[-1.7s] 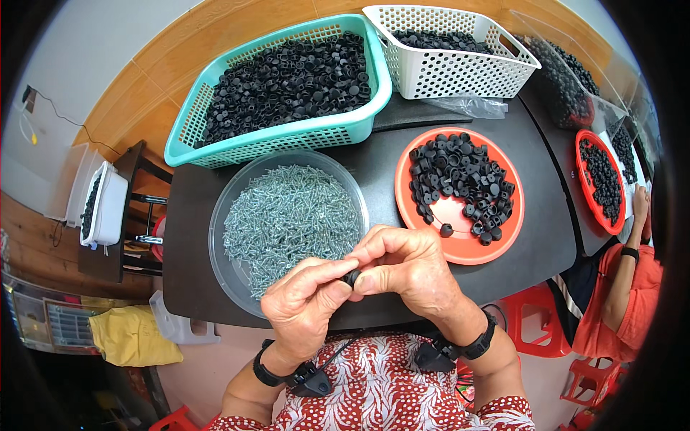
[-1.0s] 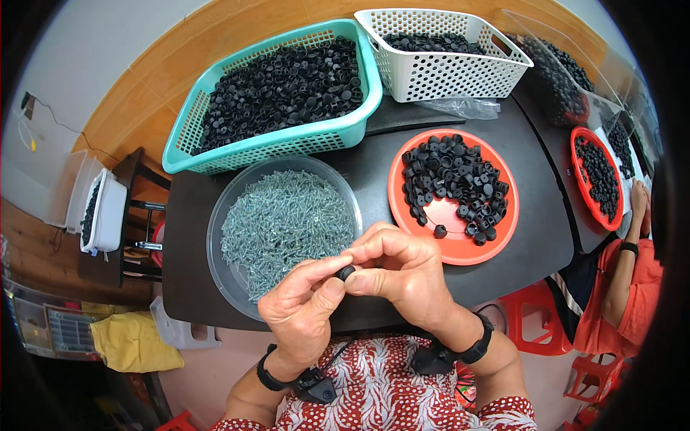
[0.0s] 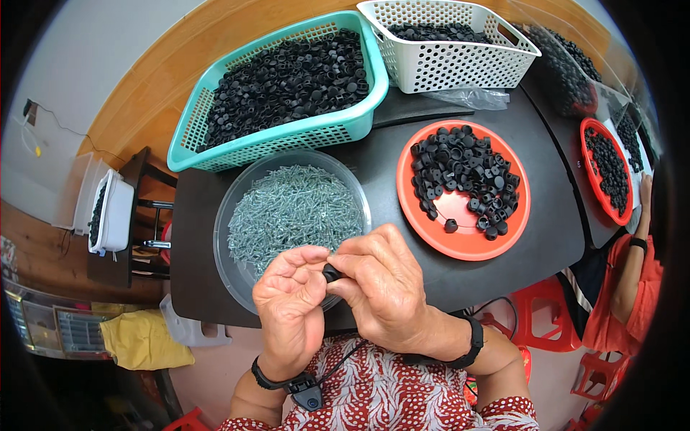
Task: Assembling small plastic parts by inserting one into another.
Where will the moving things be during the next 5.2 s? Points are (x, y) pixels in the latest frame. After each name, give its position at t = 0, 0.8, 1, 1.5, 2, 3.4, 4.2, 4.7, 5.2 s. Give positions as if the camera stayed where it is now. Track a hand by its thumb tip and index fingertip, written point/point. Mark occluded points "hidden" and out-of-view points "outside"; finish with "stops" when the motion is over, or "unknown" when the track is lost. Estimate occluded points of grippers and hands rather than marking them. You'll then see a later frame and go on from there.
small black plastic cap assembly: (331, 273) (328, 274) (329, 273) (332, 275) (336, 274) (364, 271) (361, 280) stops
left hand: (319, 279)/(317, 249) (321, 282)/(314, 254) (320, 282)/(314, 258) (324, 279)/(317, 261) (329, 283)/(317, 264) (368, 284)/(353, 257) (357, 298)/(349, 266) (348, 294)/(338, 264) (352, 296)/(341, 263)
right hand: (337, 290)/(340, 262) (330, 290)/(336, 267) (330, 288)/(338, 266) (330, 288)/(339, 265) (333, 285)/(339, 266) (379, 271)/(362, 256) (361, 294)/(364, 266) (351, 290)/(363, 266) (353, 288)/(366, 268)

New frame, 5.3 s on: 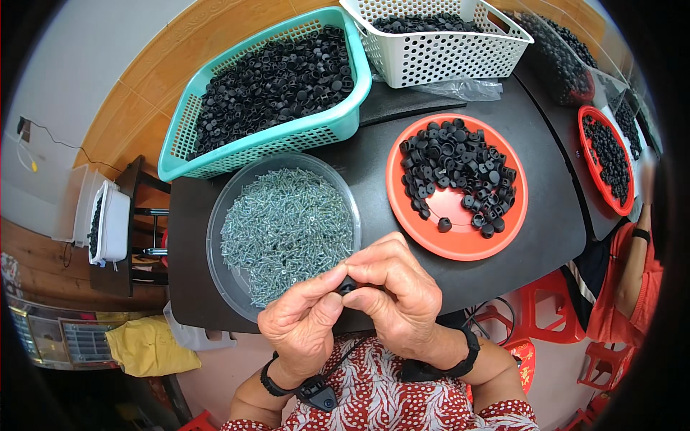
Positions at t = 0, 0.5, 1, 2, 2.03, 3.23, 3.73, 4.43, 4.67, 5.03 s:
small black plastic cap assembly: (346, 286) (340, 286) (328, 280) (309, 274) (309, 274) (318, 272) (319, 271) (321, 268) (315, 265) (314, 266)
left hand: (343, 304)/(330, 270) (330, 298)/(326, 271) (321, 287)/(317, 267) (305, 280)/(304, 259) (304, 280)/(304, 259) (307, 276)/(308, 257) (311, 273)/(308, 257) (316, 276)/(308, 256) (315, 270)/(310, 244) (320, 271)/(311, 247)
right hand: (343, 293)/(355, 273) (338, 293)/(348, 276) (329, 289)/(338, 274) (324, 289)/(321, 271) (323, 290)/(320, 271) (330, 283)/(329, 270) (331, 274)/(325, 263) (330, 272)/(332, 263) (329, 272)/(329, 262) (329, 270)/(328, 258)

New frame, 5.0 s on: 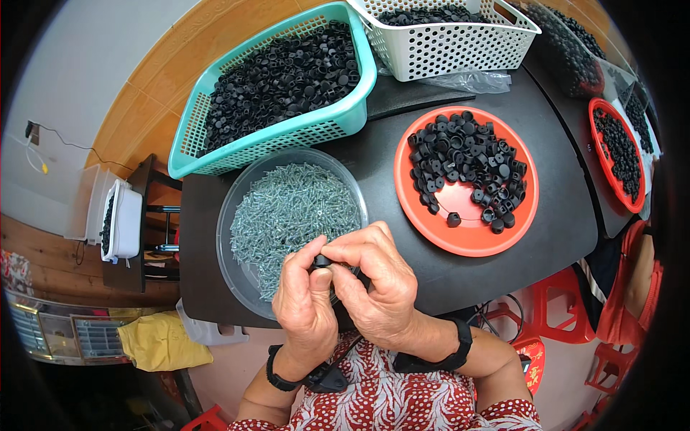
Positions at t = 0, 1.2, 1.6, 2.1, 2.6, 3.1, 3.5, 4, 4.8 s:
small black plastic cap assembly: (321, 261) (320, 252) (314, 254) (310, 256) (321, 260) (332, 264) (341, 267) stops
left hand: (328, 266)/(319, 241) (323, 253)/(319, 236) (319, 255)/(318, 238) (299, 256)/(314, 237) (312, 259)/(319, 243) (317, 261)/(325, 248) (332, 275)/(331, 249) (346, 277)/(340, 248) (341, 273)/(335, 250)
right hand: (336, 265)/(335, 252) (334, 276)/(324, 247) (332, 279)/(327, 248) (334, 266)/(322, 247) (336, 275)/(323, 250) (344, 272)/(332, 249) (349, 277)/(347, 254) (355, 277)/(358, 256) (351, 278)/(355, 259)

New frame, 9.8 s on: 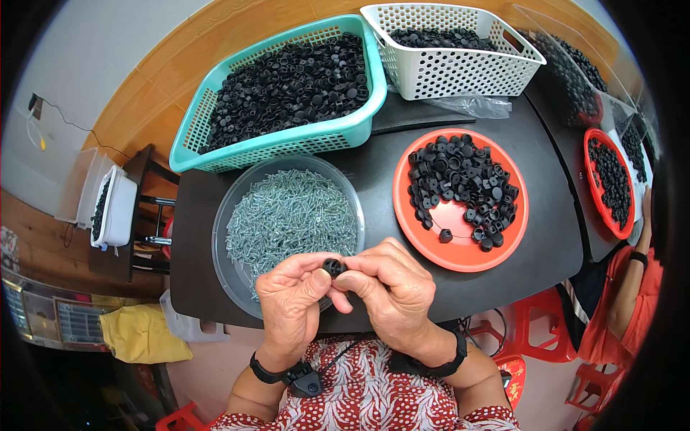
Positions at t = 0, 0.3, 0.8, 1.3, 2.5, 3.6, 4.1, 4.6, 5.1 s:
left hand: (326, 272)/(334, 256) (332, 280)/(335, 258) (333, 286)/(330, 261) (330, 285)/(330, 260) (334, 283)/(333, 260) (326, 275)/(328, 252) (320, 272)/(324, 249) stops
right hand: (345, 277)/(349, 265) (350, 279)/(353, 263) (345, 287)/(352, 267) (350, 288)/(353, 269) (344, 286)/(357, 275) (339, 279)/(344, 266) (337, 270)/(337, 254) (339, 271)/(329, 254) (323, 277)/(315, 249)

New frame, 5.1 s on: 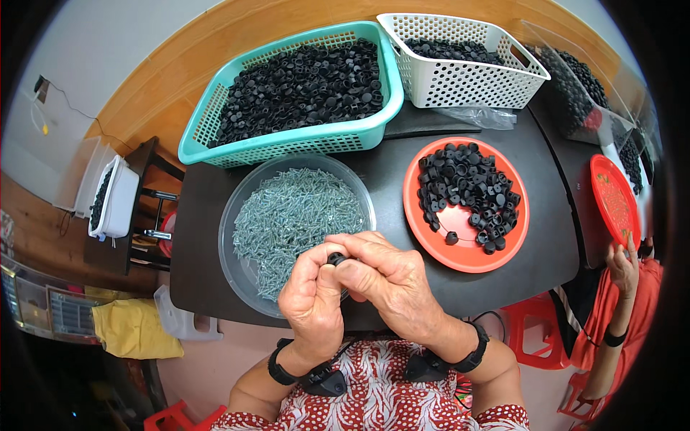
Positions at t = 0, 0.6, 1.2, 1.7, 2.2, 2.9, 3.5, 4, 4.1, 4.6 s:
small black plastic cap assembly: (336, 260) (355, 259) (346, 255) (354, 252) (360, 253) (361, 259) (412, 245) hidden hidden hidden
left hand: (340, 266)/(344, 252) (350, 270)/(357, 242) (335, 260)/(355, 248) (335, 242)/(366, 254) (340, 247)/(373, 252) (347, 258)/(371, 258) (363, 264)/(380, 268) (285, 260)/(299, 251) (272, 260)/(279, 250) (327, 282)/(324, 267)
right hand: (338, 273)/(330, 246) (357, 264)/(345, 245) (362, 262)/(353, 235) (360, 267)/(356, 238) (367, 263)/(361, 240) (372, 267)/(362, 244) (411, 261)/(410, 239) (510, 39)/(518, 32) (495, 52)/(493, 49) (556, 261)/(528, 307)

